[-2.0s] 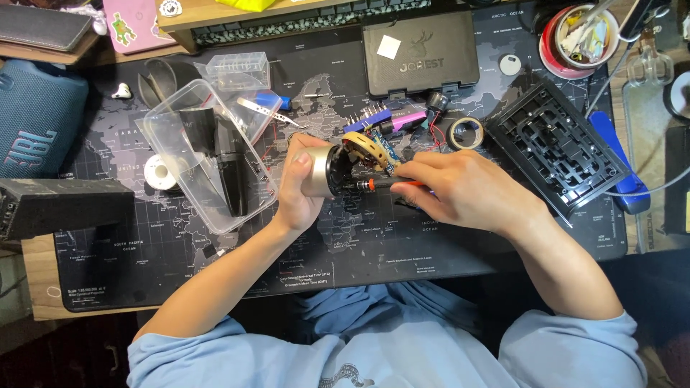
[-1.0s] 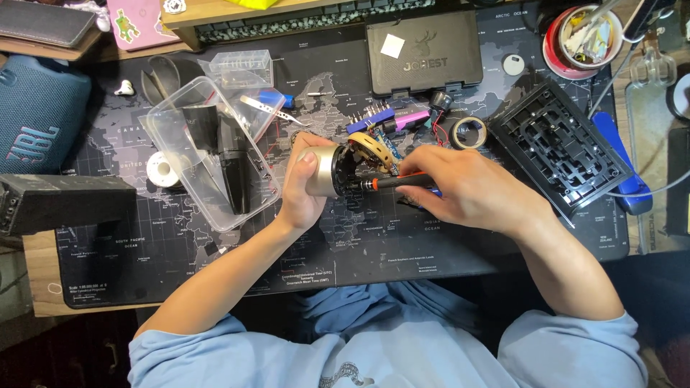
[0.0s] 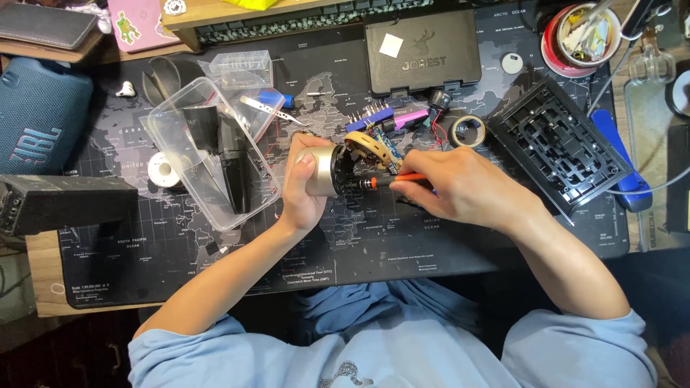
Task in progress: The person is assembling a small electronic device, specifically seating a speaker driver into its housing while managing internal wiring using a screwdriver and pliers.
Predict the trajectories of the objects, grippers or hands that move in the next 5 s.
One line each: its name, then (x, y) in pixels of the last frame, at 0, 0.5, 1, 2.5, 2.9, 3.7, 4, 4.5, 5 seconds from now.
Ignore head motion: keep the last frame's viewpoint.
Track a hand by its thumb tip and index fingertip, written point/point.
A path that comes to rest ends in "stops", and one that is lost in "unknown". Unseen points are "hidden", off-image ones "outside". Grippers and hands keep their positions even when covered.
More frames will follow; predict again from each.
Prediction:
orange and black screwdriver: (400, 179) (399, 182) (420, 168) (401, 181) (401, 180) (401, 180) (400, 182) (401, 182) (395, 183)
right hand: (400, 186)/(404, 179) (401, 186)/(404, 184) (422, 173)/(407, 169) (398, 179)/(398, 177) (401, 183)/(399, 177) (404, 187)/(402, 176) (397, 191)/(393, 177) (402, 188)/(401, 177) (400, 177)/(408, 181)

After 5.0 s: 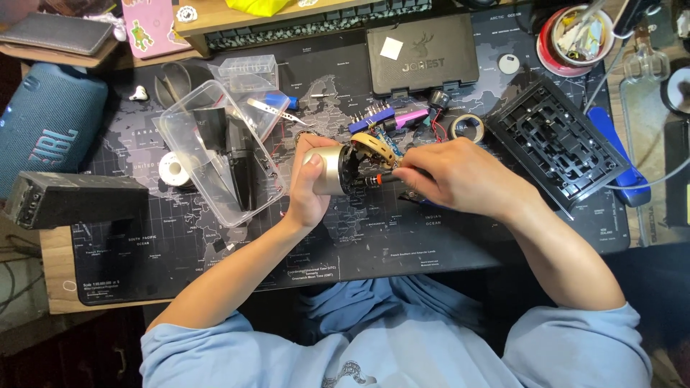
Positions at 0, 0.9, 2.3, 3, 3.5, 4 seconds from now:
small round metallic speaker with gold cap: (342, 168) (348, 191) (349, 181) stops
orange and black screwdriver: (397, 178) (451, 114) (442, 111) (433, 116) (431, 116) (438, 112)
left hand: (317, 156)/(330, 147) (366, 211)/(326, 163) (106, 234)/(108, 259) unknown
right hand: (402, 172)/(409, 176) (454, 108)/(453, 124) (447, 106)/(442, 119) (440, 112)/(436, 126) stops

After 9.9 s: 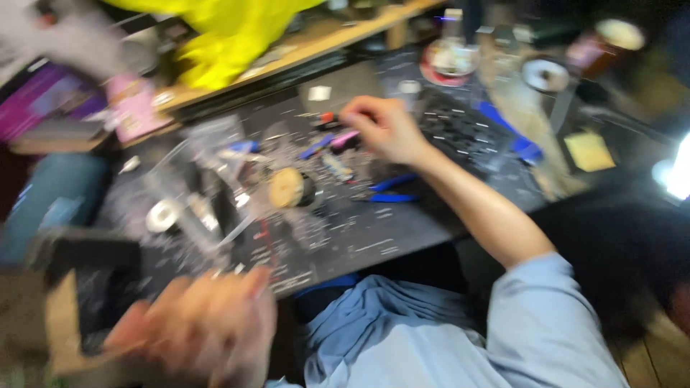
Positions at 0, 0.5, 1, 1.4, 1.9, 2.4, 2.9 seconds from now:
left hand: (130, 327)/(165, 346) (209, 259)/(254, 284) (226, 335)/(287, 328) outside unknown

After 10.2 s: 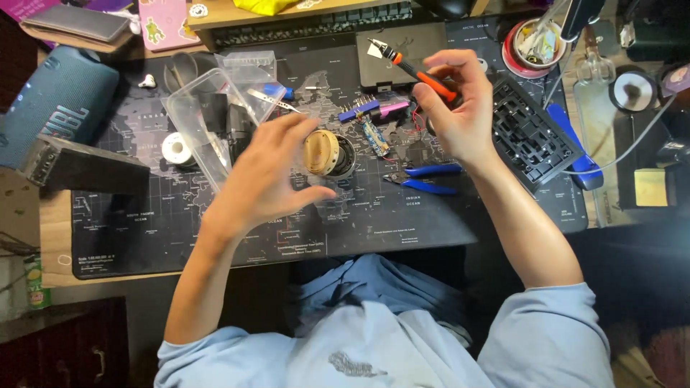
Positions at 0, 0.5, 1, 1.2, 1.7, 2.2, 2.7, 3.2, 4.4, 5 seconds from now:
small round metallic speaker with gold cap: (329, 155) (346, 156) (354, 158) (353, 158) (353, 158) (353, 158) (353, 158) (353, 159) (353, 158) (338, 148)
orange and black screwdriver: (422, 75) (413, 103) (393, 120) (389, 122) (371, 125) (369, 129) (372, 133) (370, 132) (464, 57) (419, 123)
left hand: (333, 197)/(319, 125) (350, 187)/(340, 137) (361, 183)/(346, 133) (361, 182)/(345, 132) (359, 181)/(343, 133) (357, 184)/(344, 134) (357, 182)/(345, 131) (357, 183)/(345, 133) (363, 190)/(349, 129) (354, 174)/(316, 115)
right hand: (419, 85)/(429, 69) (407, 108)/(431, 55) (383, 130)/(398, 94) (379, 132)/(391, 101) (372, 133)/(365, 112) (367, 138)/(362, 118) (365, 142)/(361, 122) (370, 142)/(358, 126) (451, 68)/(489, 3) (417, 179)/(414, 149)

